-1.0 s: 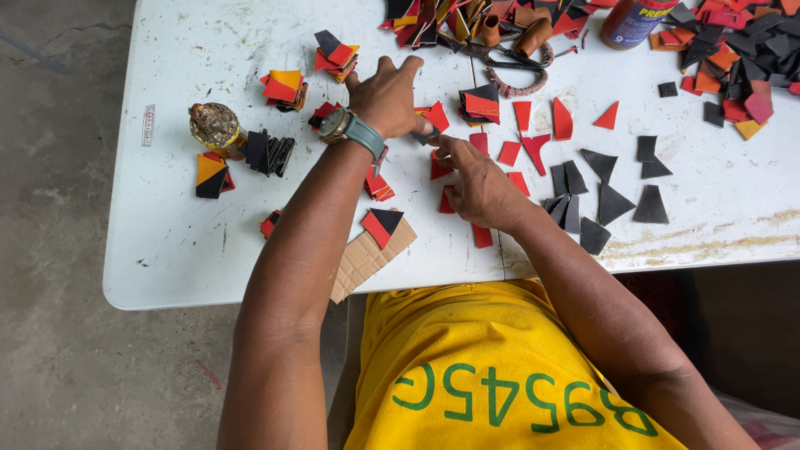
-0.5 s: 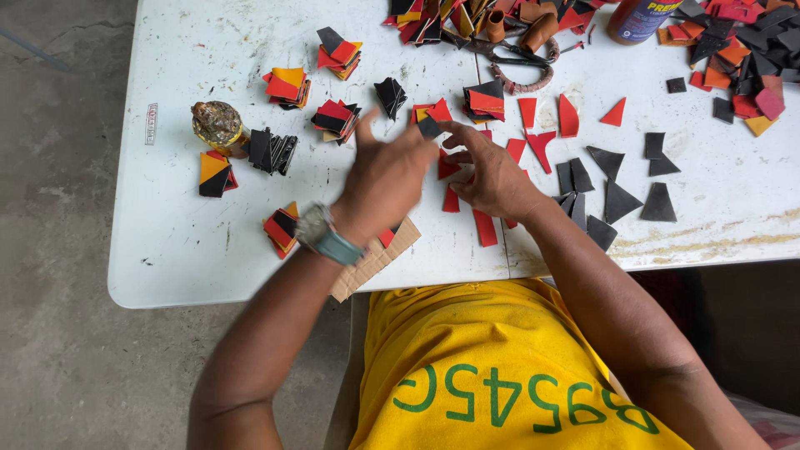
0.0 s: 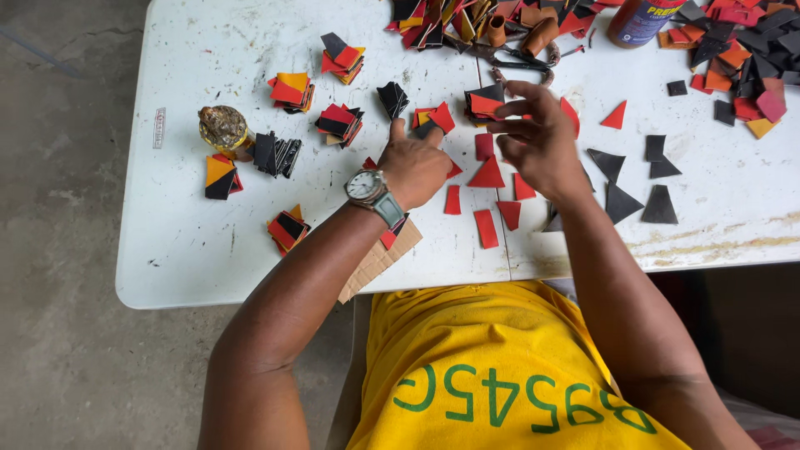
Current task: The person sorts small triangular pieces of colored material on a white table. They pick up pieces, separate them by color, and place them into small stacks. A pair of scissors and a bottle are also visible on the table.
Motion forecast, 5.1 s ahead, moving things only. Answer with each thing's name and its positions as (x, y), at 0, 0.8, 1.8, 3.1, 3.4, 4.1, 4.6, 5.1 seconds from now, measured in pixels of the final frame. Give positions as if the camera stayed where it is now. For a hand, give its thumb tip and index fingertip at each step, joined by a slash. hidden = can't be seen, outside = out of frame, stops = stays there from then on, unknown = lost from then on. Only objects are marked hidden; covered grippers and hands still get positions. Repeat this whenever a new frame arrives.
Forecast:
brown cardboard strip: (380, 259) (380, 259) (384, 262) (491, 207) (500, 216) (499, 214) (493, 216) (420, 220)
red and black patch piece: (392, 231) (392, 231) (384, 239) (473, 179) (488, 200) (493, 200) (491, 200) (414, 204)
left hand: (432, 168)/(430, 182) (500, 323)/(516, 317) (391, 256)/(371, 235) (465, 183)/(464, 156) (477, 191)/(476, 176) (485, 203)/(475, 209) (485, 210)/(484, 194) (410, 205)/(409, 198)
right hand: (512, 148)/(508, 95) (568, 271)/(559, 261) (605, 236)/(611, 238) (486, 214)/(505, 169) (500, 233)/(512, 159) (494, 227)/(514, 171) (492, 228)/(510, 174) (788, 167)/outside

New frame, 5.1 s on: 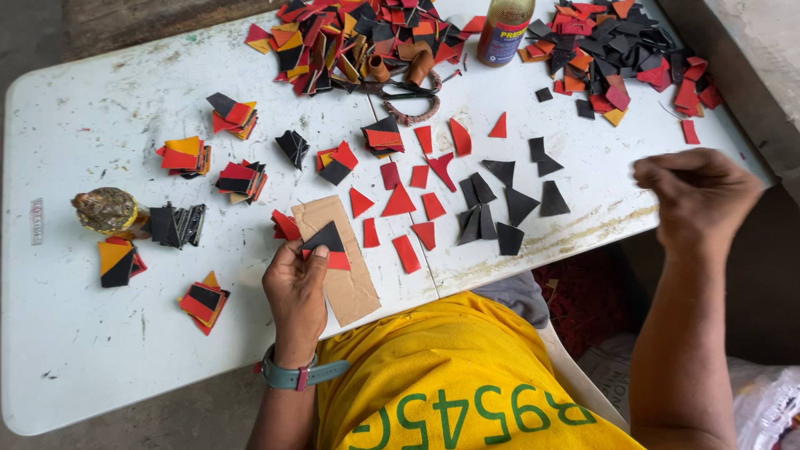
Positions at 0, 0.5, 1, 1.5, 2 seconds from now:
brown cardboard strip: (338, 260) (359, 254) (365, 260) (361, 260) (371, 260)
red and black patch piece: (326, 246) (348, 244) (356, 250) (351, 246) (360, 247)
left hand: (323, 248)/(322, 241) (348, 251)/(344, 244) (356, 255)/(345, 234) (353, 252)/(343, 231) (364, 256)/(349, 234)
right hand: (640, 159)/(650, 161) (625, 159)/(636, 159) (552, 178)/(560, 181) (643, 169)/(651, 172) (635, 175)/(629, 164)

